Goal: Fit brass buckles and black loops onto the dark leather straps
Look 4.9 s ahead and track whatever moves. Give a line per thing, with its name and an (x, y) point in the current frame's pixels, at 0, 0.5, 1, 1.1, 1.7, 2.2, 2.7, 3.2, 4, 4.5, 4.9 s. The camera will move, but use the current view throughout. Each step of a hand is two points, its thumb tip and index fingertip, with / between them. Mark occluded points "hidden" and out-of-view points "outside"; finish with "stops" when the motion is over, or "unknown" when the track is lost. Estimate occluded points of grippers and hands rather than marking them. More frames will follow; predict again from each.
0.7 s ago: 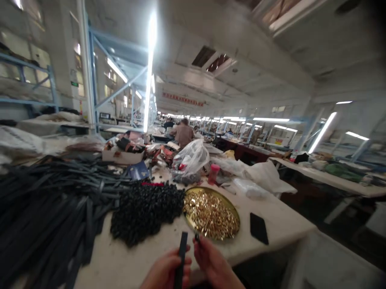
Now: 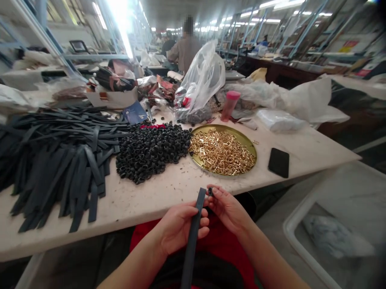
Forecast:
dark leather strap: (193, 237) (173, 218) (176, 209) (177, 209) (167, 220) (166, 190) (162, 201) (171, 190) (165, 185) (174, 203) (174, 206)
small black loop: (210, 191) (194, 187) (186, 196) (185, 200) (181, 198) hidden hidden hidden hidden hidden hidden
brass buckle: hidden hidden hidden hidden hidden hidden hidden (180, 184) (177, 184) (177, 196) (175, 202)
left hand: (200, 213)/(209, 203) (185, 201)/(191, 196) (182, 203)/(180, 216) (183, 204)/(182, 215) (182, 199)/(181, 187) (172, 177)/(175, 185) (173, 177)/(175, 183) (181, 187)/(179, 194) (174, 184)/(174, 189) (176, 202)/(178, 211) (179, 204)/(180, 211)
right hand: (214, 190)/(210, 187) (196, 185)/(195, 184) (186, 194)/(186, 193) (186, 195)/(186, 196) (183, 187)/(185, 186) (205, 158)/(205, 158) (196, 155)/(197, 162) (179, 180)/(180, 187) (174, 190)/(174, 177) (179, 193)/(179, 191) (180, 198)/(182, 204)

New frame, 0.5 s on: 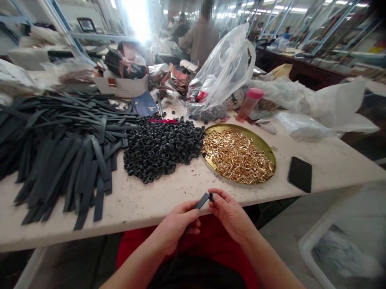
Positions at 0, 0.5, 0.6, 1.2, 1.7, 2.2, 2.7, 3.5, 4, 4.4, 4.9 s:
dark leather strap: (187, 229) (190, 218) (191, 219) (180, 230) (179, 195) (176, 208) (187, 198) (180, 191) (190, 212) (190, 216) (185, 215)
small black loop: (211, 196) (201, 204) (200, 209) (195, 206) hidden hidden hidden hidden hidden hidden hidden
brass buckle: hidden hidden hidden hidden hidden hidden (198, 192) (194, 192) (193, 205) (191, 211) (189, 205)
left hand: (201, 212)/(207, 204) (197, 213)/(195, 228) (199, 214)/(198, 227) (198, 208)/(195, 191) (186, 180)/(188, 189) (189, 182)/(189, 189) (198, 196)/(194, 202) (191, 191)/(189, 196) (192, 213)/(193, 222) (196, 215)/(196, 222) (194, 208)/(192, 216)
right hand: (215, 195)/(212, 191) (202, 202)/(201, 200) (202, 204)/(200, 203) (199, 194)/(199, 191) (222, 161)/(220, 161) (215, 159)/(213, 166) (197, 188)/(196, 195) (191, 199)/(189, 182) (197, 203)/(194, 199) (197, 208)/(197, 214) (196, 198)/(195, 206)

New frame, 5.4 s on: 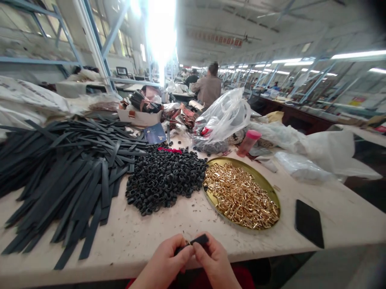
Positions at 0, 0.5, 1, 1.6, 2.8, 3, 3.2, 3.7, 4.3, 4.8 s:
dark leather strap: (182, 249) (182, 227) (188, 242) (190, 266) (192, 261) (190, 254) (191, 243) (179, 225) (178, 226) (177, 221)
dark leather strap: hidden hidden hidden hidden hidden hidden hidden hidden (100, 215) (158, 261)
small black loop: hidden hidden (200, 232) (202, 265) hidden hidden hidden hidden hidden hidden
left hand: (193, 249)/(186, 259) (186, 222)/(185, 229) (196, 241)/(194, 253) (197, 266)/(193, 253) (194, 266)/(195, 259) (193, 255)/(196, 247) (192, 248)/(194, 250) (159, 210)/(159, 211) (108, 212)/(115, 205) (167, 243)/(172, 241)
right hand: (194, 245)/(196, 254) (207, 186)/(205, 189) (201, 233)/(200, 230) (210, 253)/(202, 260) (196, 257)/(195, 261) (195, 249)/(195, 253) (196, 231)/(195, 238) (194, 218)/(193, 215) (203, 216)/(205, 205) (187, 202)/(185, 204)

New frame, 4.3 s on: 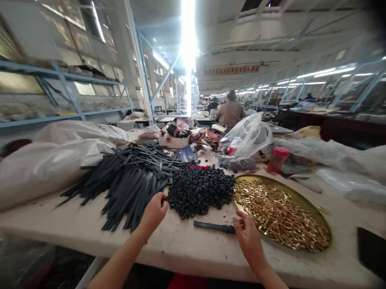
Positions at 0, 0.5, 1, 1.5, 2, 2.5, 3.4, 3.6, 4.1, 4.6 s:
dark leather strap: (160, 206) (200, 248) (205, 241) (218, 234) (226, 243) (224, 233) (217, 227) (218, 230) (217, 225) (215, 230)
small black loop: hidden hidden (220, 207) (225, 216) (235, 234) (229, 228) hidden hidden hidden hidden
brass buckle: hidden hidden hidden hidden hidden hidden hidden hidden (228, 217) (228, 234)
left hand: (165, 204)/(168, 201) (207, 235)/(210, 236) (211, 224)/(215, 230) (220, 231)/(224, 240) (226, 243)/(228, 255) (221, 235)/(223, 245) (221, 224)/(221, 236) (222, 230)/(221, 242) (228, 226)/(224, 226) (227, 230)/(226, 236)
right hand: (236, 218)/(237, 212) (220, 207)/(218, 210) (219, 208)/(222, 212) (228, 217)/(224, 214) (239, 232)/(233, 232) (235, 225)/(231, 225) (240, 197)/(238, 197) (238, 198)/(240, 197) (228, 214)/(226, 219) (226, 234)/(225, 230)

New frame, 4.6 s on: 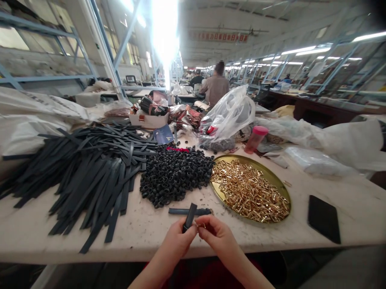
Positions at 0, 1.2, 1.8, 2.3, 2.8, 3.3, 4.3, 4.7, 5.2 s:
dark leather strap: (187, 223) (196, 254) (199, 248) (186, 214) (190, 230) (193, 245) (190, 235) (197, 249) outside
brass buckle: (200, 226) (194, 251) hidden hidden hidden hidden (201, 232) (216, 239) outside
small black loop: hidden hidden hidden hidden (200, 220) (205, 240) (203, 244) (202, 246) outside
left hand: (199, 223)/(198, 227) (198, 255)/(196, 264) (201, 253)/(195, 251) (189, 211)/(188, 219) (193, 228)/(194, 236) (201, 242)/(201, 254) (195, 236)/(191, 237) (202, 251)/(201, 247) outside
right hand: (198, 228)/(197, 222) (204, 251)/(204, 256) (203, 251)/(202, 252) (204, 182)/(203, 186) (203, 215)/(202, 221) (209, 235)/(206, 235) (202, 232)/(199, 240) (206, 237)/(208, 235) outside

